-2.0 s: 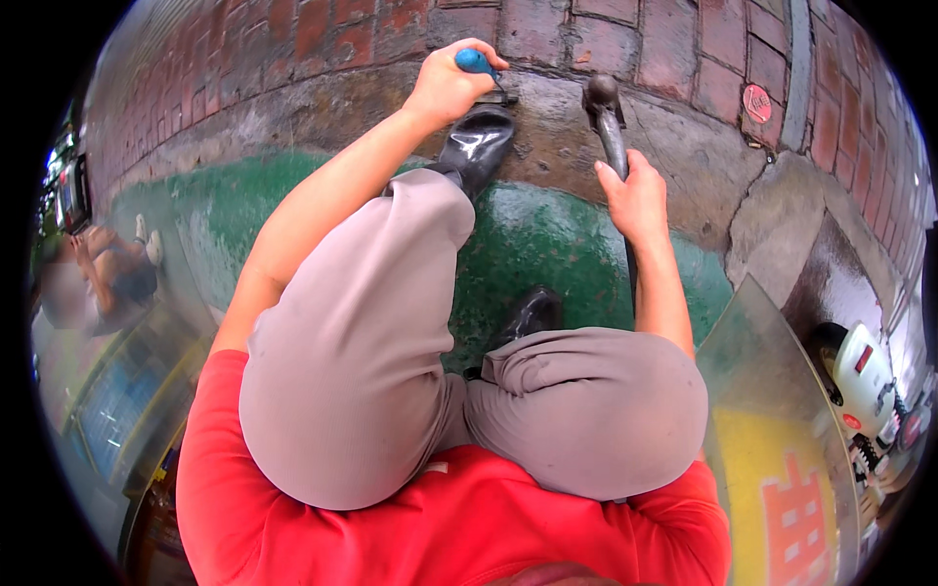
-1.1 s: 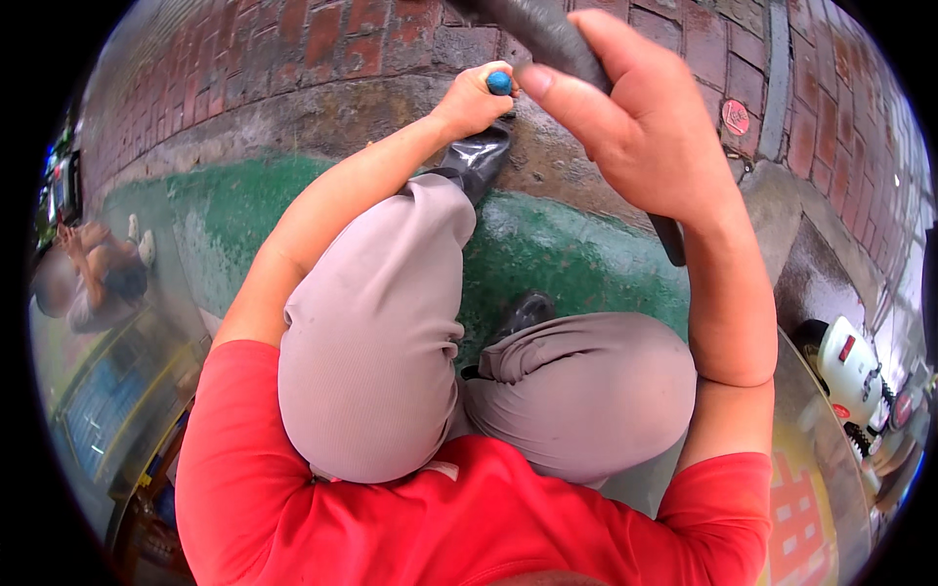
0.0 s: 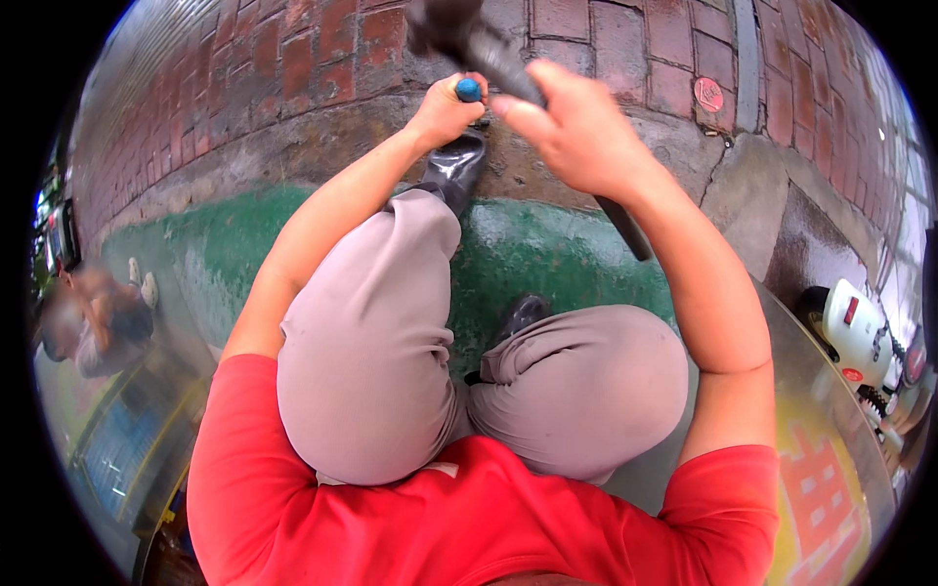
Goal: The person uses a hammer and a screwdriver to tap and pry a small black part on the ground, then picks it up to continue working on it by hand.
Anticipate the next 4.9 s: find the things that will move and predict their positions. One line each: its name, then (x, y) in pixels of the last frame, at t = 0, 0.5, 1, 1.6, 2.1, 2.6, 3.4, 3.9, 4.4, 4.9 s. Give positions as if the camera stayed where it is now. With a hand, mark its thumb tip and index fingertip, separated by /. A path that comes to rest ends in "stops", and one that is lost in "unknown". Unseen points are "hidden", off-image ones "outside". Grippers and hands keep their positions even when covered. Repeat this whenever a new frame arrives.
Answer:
dark ball-peen hammer: (516, 84) (518, 102) (515, 113) (559, 71) (529, 99) (526, 109) (513, 110) (504, 113) (526, 107) (544, 91)
blue-handled screwdriver: (469, 92) hidden hidden (472, 98) (475, 100) hidden hidden hidden (460, 112) (461, 107)
right hand: (500, 106)/(526, 112) (507, 114)/(533, 115) (503, 133)/(525, 130) (521, 107)/(546, 110) (510, 122)/(538, 120) (512, 129)/(543, 131) (500, 131)/(529, 126) (498, 138)/(524, 135) (504, 122)/(527, 121) (518, 111)/(538, 114)

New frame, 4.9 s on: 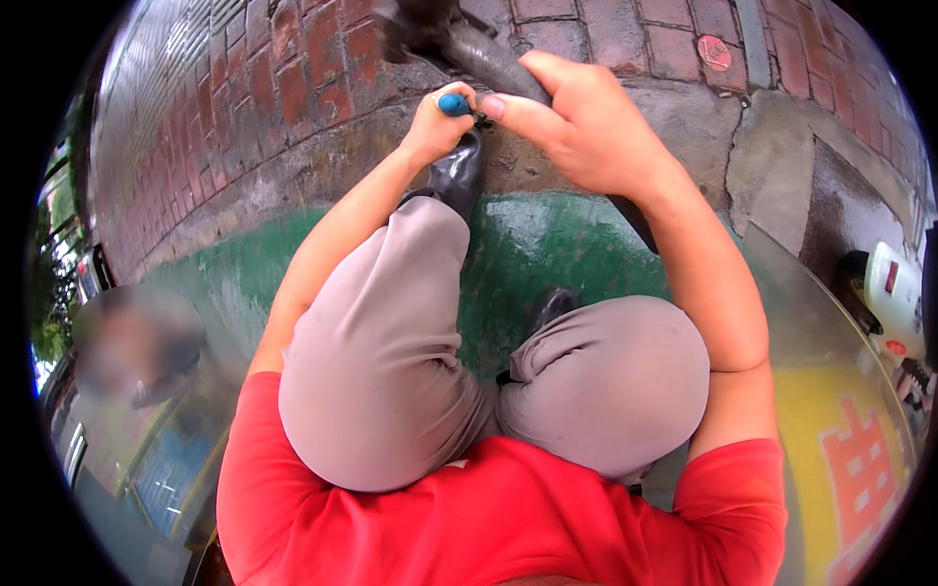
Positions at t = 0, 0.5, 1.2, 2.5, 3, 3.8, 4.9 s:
dark ball-peen hammer: (516, 81) (508, 111) (529, 111) (499, 95) (488, 96) (643, 145) (654, 160)
blue-handled screwdriver: (457, 107) hidden hidden hidden hidden (428, 111) (398, 114)
small black ignition coil: (482, 123) (482, 123) (482, 123) (482, 123) (482, 123) (482, 123) (467, 111)
left hand: (473, 117)/(475, 107) (471, 116)/(473, 104) (491, 115)/(496, 103) (490, 112)/(489, 97) (487, 113)/(490, 99) (437, 112)/(423, 98) (420, 112)/(406, 102)
right hand: (488, 108)/(518, 106) (493, 135)/(519, 127) (501, 142)/(525, 129) (492, 118)/(528, 114) (477, 128)/(506, 120) (644, 160)/(659, 156) (489, 126)/(489, 122)

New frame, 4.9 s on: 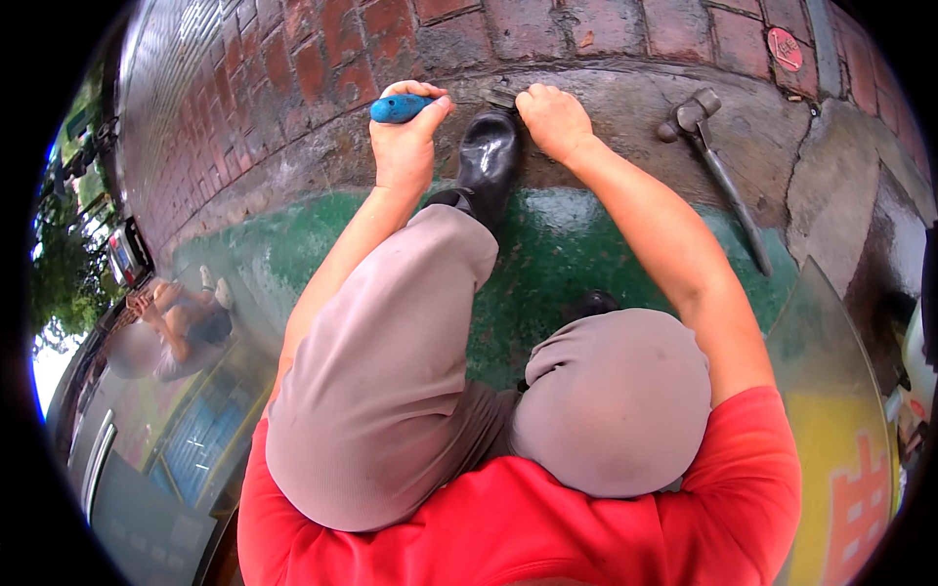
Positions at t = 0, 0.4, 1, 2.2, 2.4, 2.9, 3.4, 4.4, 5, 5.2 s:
dark ball-peen hammer: (712, 164) (712, 164) (717, 158) (705, 150) (685, 130) (506, 85) (489, 62) (548, 32) (690, 146) (696, 144)
blue-handled screwdriver: (418, 105) (421, 102) (460, 83) (481, 66) (491, 69) (483, 76) (474, 83) (459, 101) (483, 157) (460, 115)
left hand: (444, 103)/(427, 91) (439, 98)/(429, 84) (487, 77)/(477, 67) (514, 68)/(499, 73) (519, 72)/(505, 76) (514, 83)/(504, 69) (508, 79)/(497, 78) (491, 96)/(487, 97) (492, 154)/(495, 139) (470, 118)/(473, 104)
right hand: (528, 111)/(529, 106) (551, 130)/(555, 116) (702, 147)/(724, 136) (699, 160)/(714, 158) (662, 139)/(689, 139) (541, 116)/(554, 87) (510, 102)/(533, 68) (540, 81)/(564, 52) (663, 156)/(672, 165) (668, 153)/(676, 159)

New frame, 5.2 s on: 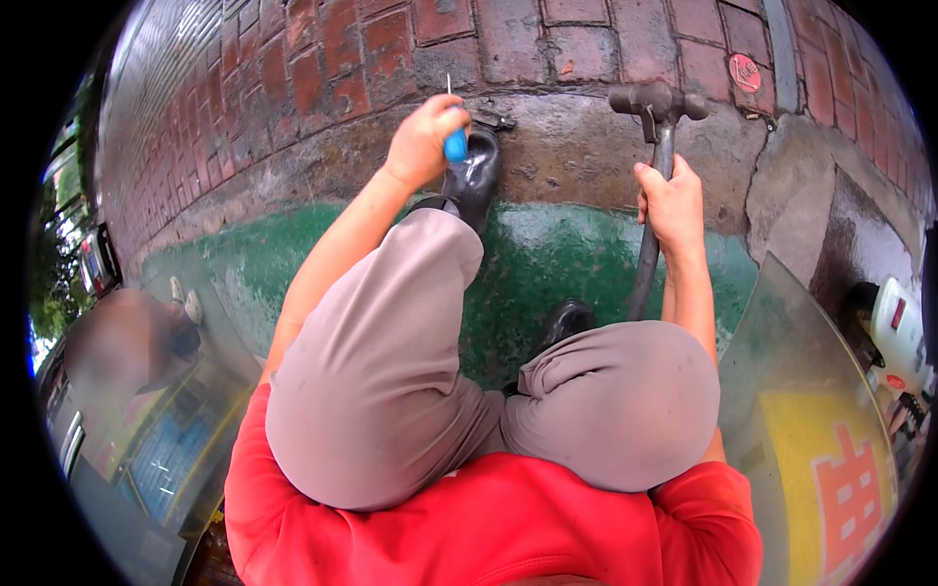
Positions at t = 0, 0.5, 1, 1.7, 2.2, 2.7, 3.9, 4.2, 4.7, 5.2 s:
dark ball-peen hammer: (663, 157) (659, 157) (655, 157) (480, 84) (476, 86) (577, 53) (493, 76) (479, 95) (545, 65) (584, 66)
blue-handled screwdriver: (453, 129) (434, 108) (440, 108) (459, 100) (451, 103) (455, 165) (443, 98) (444, 104) (416, 129) (435, 112)
left hand: (462, 132)/(466, 119) (460, 101)/(456, 102) (466, 102)/(459, 105) (479, 96)/(476, 91) (476, 102)/(469, 99) (468, 166)/(467, 153) (467, 102)/(459, 101) (472, 102)/(462, 97) (432, 120)/(432, 117) (458, 110)/(450, 97)

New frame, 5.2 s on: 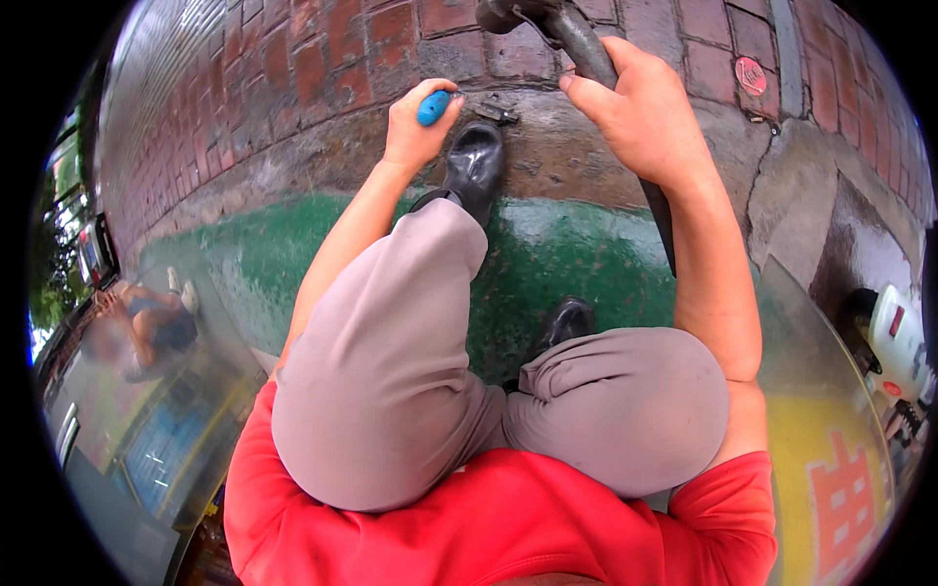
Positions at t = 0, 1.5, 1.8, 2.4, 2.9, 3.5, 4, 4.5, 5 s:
dark ball-peen hammer: (594, 62) (539, 83) (562, 82) (530, 97) (600, 75) (639, 132) (583, 174) stops
blue-handled screwdriver: (438, 104) (475, 88) (477, 88) (474, 131) (472, 167) (410, 107) (512, 83) (580, 96) (586, 112)
left hand: (461, 103)/(454, 89) (503, 94)/(489, 92) (503, 94)/(489, 94) (497, 98)/(485, 92) (480, 172)/(485, 155) (429, 107)/(420, 96) (513, 93)/(515, 63) (475, 114)/(462, 94) (445, 239)/(443, 228)
right hand: (571, 81)/(590, 75) (541, 112)/(557, 96) (555, 112)/(562, 90) (546, 119)/(556, 107) (587, 94)/(603, 90) (636, 142)/(649, 137) (501, 95)/(506, 53) (564, 85)/(575, 84) (564, 89)/(573, 87)

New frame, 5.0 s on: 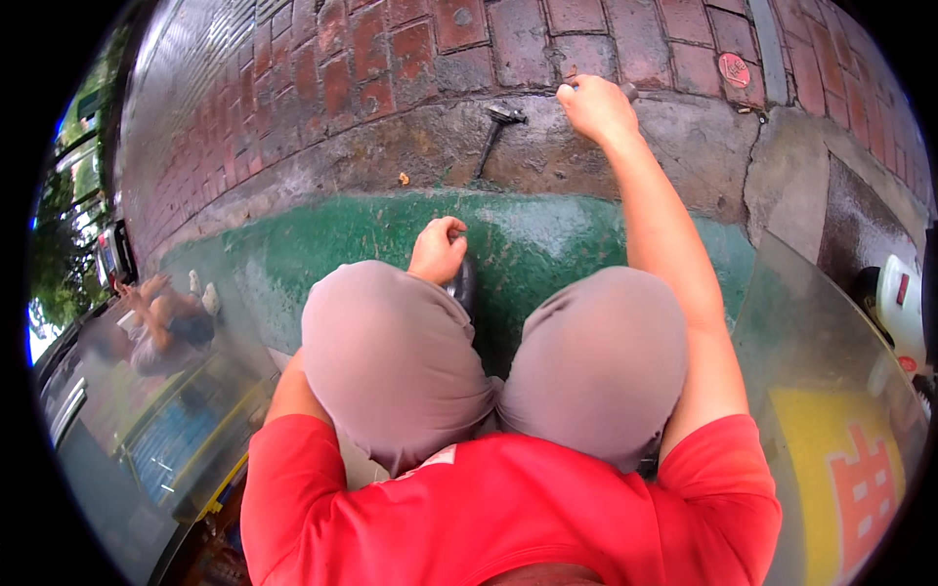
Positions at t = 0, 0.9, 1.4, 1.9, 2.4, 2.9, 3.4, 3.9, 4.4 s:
blue-handled screwdriver: (581, 106) (589, 132) (524, 182) (523, 176) (535, 154) (532, 153) (529, 154) stops
small black ignition coil: (497, 129) (475, 138) (426, 178) (435, 180) (443, 176) (447, 164) stops
left hand: (461, 230)/(460, 221) (508, 145)/(503, 157) (472, 168)/(487, 185) (470, 169)/(498, 181) (481, 170)/(499, 177) (484, 168)/(489, 177) (479, 170)/(475, 177) (480, 173)/(478, 176) (481, 175)/(476, 167)
right hand: (562, 90)/(572, 90) (578, 148)/(588, 129) (534, 158)/(542, 165) (540, 164)/(542, 164) (555, 165)/(559, 150) (553, 163)/(557, 149) (551, 163)/(556, 150) (548, 167)/(553, 153) (551, 170)/(553, 157)

